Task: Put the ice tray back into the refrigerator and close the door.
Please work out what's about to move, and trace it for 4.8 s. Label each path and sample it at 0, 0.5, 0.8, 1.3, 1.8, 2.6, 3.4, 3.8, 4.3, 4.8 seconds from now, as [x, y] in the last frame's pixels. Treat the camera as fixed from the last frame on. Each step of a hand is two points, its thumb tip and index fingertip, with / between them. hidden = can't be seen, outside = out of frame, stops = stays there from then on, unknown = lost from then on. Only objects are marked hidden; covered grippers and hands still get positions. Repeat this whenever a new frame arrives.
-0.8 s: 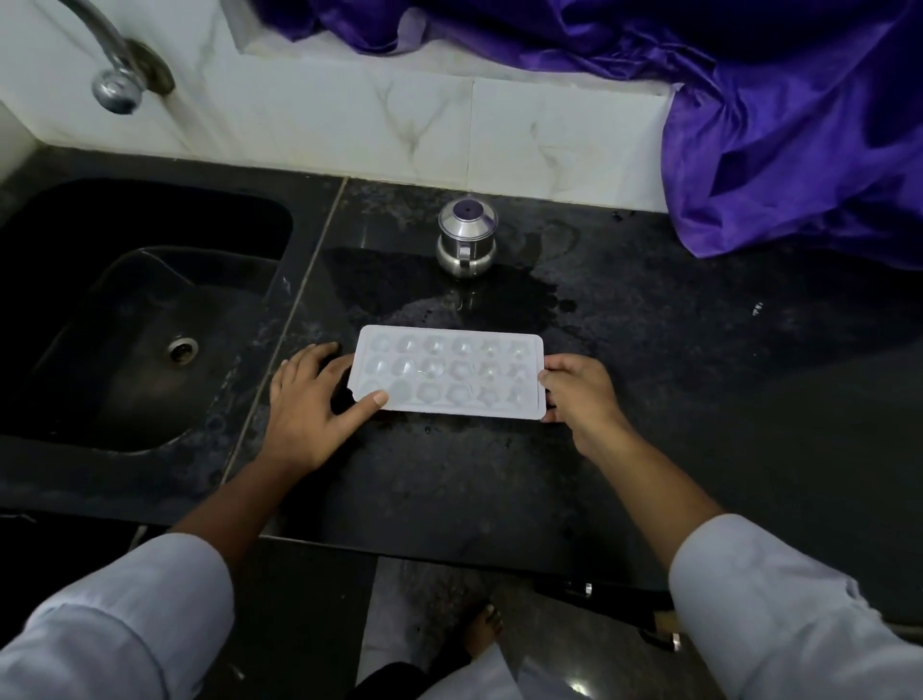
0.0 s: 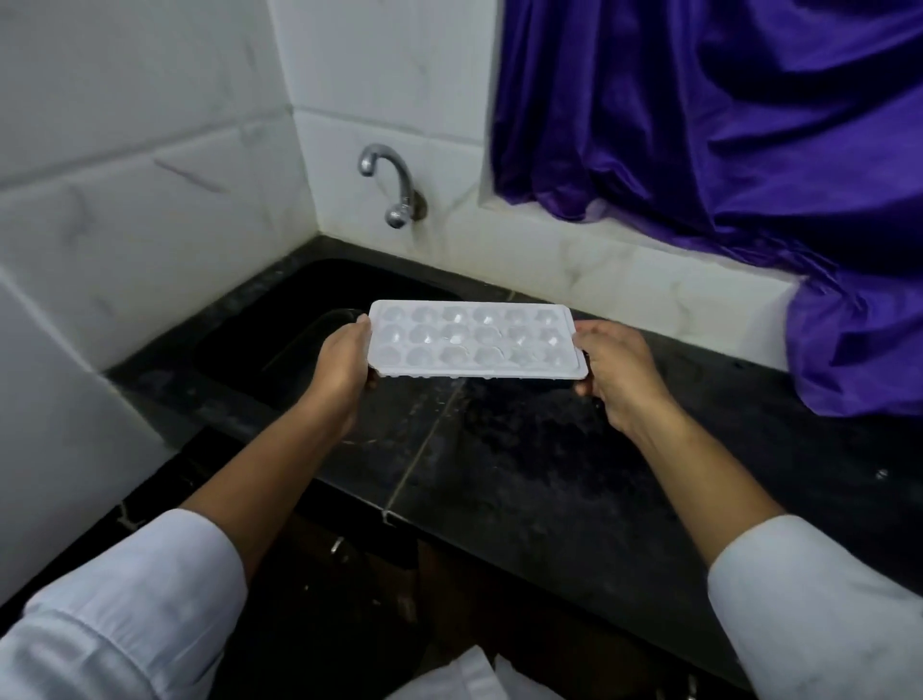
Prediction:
white plastic ice tray: [475, 341] [194, 432] outside outside hidden hidden hidden hidden hidden hidden
left hand: [365, 316]/[389, 338] [50, 468]/[101, 472] outside outside unknown
right hand: [571, 343]/[555, 339] [325, 386]/[298, 382] [154, 428]/[119, 431] outside unknown

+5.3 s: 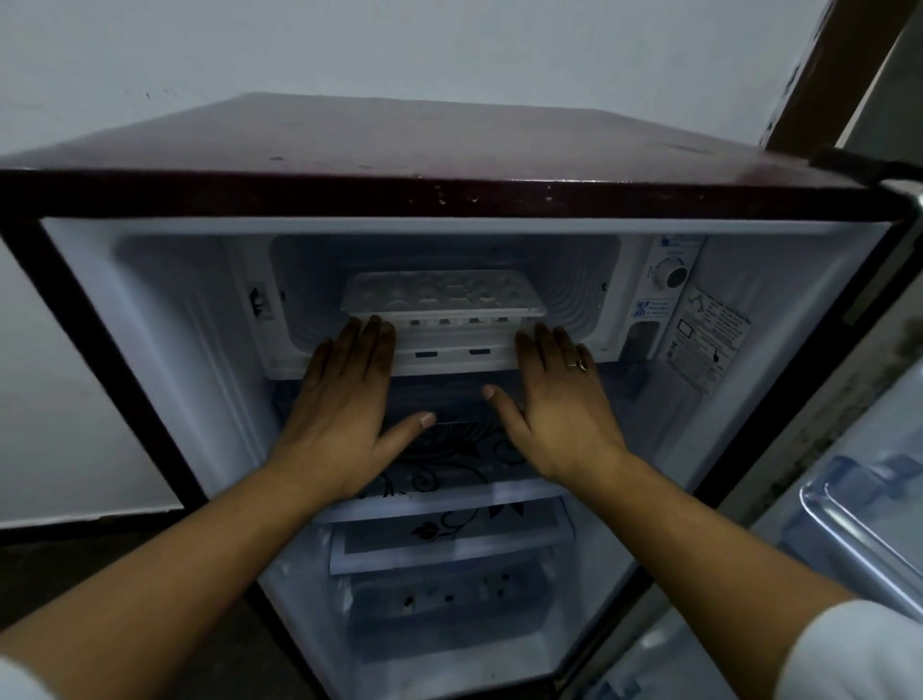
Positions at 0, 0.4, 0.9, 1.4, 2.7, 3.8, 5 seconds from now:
maroon refrigerator door: [829, 527] [829, 527] [829, 527] [829, 527] outside [548, 517] [532, 512]
left hand: [433, 412]/[387, 326] [442, 540]/[394, 415] outside unknown
right hand: [490, 383]/[526, 336] [504, 503]/[557, 436] unknown

